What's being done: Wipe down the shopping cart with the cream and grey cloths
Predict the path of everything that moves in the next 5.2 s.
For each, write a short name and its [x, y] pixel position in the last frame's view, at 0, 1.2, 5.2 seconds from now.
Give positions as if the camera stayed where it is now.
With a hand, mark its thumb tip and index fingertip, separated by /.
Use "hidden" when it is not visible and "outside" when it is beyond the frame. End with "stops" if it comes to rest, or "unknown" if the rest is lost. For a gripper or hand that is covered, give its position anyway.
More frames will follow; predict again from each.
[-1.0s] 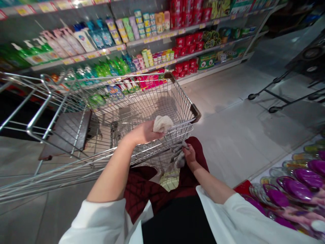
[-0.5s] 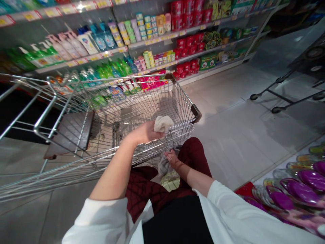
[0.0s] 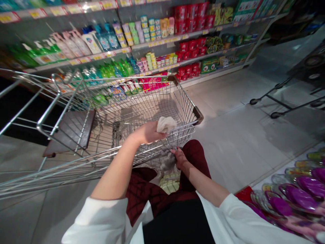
grey cloth: [168, 161] [196, 105] hidden
right hand: [171, 147]/[170, 146] [197, 113]/[196, 111] unknown

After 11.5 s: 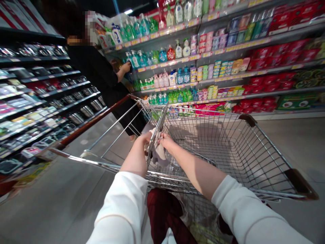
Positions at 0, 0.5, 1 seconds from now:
metal shopping cart: [187, 149] [186, 149] [179, 150]
cream cloth: [152, 133] [146, 108] [157, 115]
grey cloth: [160, 152] [166, 120] [170, 103]
left hand: [160, 132]/[158, 131] [152, 113]/[150, 105] [164, 120]/[164, 118]
right hand: [157, 142]/[156, 137] [168, 114]/[170, 105] [165, 113]/[160, 111]

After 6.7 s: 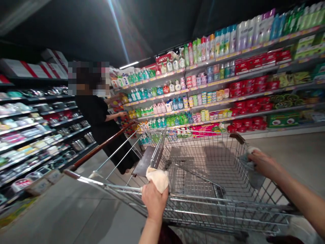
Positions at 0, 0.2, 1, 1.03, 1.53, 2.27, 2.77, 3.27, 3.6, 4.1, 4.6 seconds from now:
metal shopping cart: [185, 175] [192, 177] [200, 172] [201, 172] [211, 176] [205, 170] [200, 165] [207, 161] [203, 163] [202, 162] [198, 162]
cream cloth: [158, 179] [163, 177] [161, 154] [161, 153] [160, 159] [189, 197] [168, 177] [180, 192] [189, 195] [139, 188] [185, 213]
grey cloth: hidden [260, 171] [271, 217] [270, 220] [227, 224] [267, 180] [234, 200] [219, 217] [217, 216] [219, 214] [221, 212]
left hand: [163, 183]/[157, 183] [168, 181]/[163, 180] [164, 158]/[161, 153] [163, 157]/[160, 153] [167, 167]/[166, 160] [191, 205]/[190, 198] [171, 184]/[165, 181] [178, 201]/[178, 192] [193, 208]/[190, 191] [151, 197]/[145, 188] [190, 228]/[188, 218]

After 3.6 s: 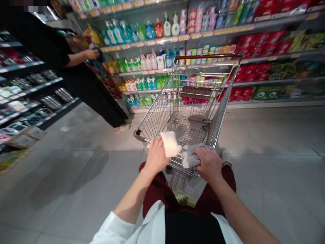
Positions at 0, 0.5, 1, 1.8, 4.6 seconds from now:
cream cloth: [170, 144] [124, 139] [166, 156] [178, 164] [229, 172]
grey cloth: [190, 156] [192, 155] [194, 153] [191, 152] [189, 146]
left hand: [172, 152]/[172, 141] [136, 145]/[130, 139] [168, 164]/[168, 159] [192, 176]/[192, 169] [203, 176]/[205, 172]
right hand: [199, 158]/[194, 156] [200, 157]/[195, 155] [201, 156]/[196, 153] [197, 155]/[193, 153] [200, 145]/[197, 145]

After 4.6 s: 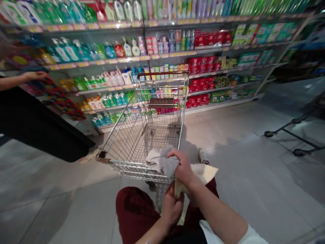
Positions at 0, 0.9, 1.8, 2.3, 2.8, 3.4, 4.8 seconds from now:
metal shopping cart: [152, 132] [152, 130] [153, 129] [159, 129] [156, 131] [154, 135] [150, 127]
cream cloth: [201, 175] [179, 166] [131, 166] [145, 149] [135, 154] [126, 159] [151, 145]
grey cloth: [162, 161] [183, 133] [157, 142] [154, 135] [144, 148] [133, 151] [213, 128]
left hand: [181, 188]/[182, 182] [178, 165]/[174, 163] [130, 153]/[129, 152] [141, 141]/[137, 142] [129, 146]/[125, 146] [120, 147]/[118, 146] [150, 136]/[145, 140]
right hand: [172, 157]/[169, 158] [180, 127]/[179, 126] [160, 130]/[159, 131] [149, 142]/[149, 140] [143, 150]/[142, 146] [133, 151]/[136, 148] [221, 127]/[214, 120]

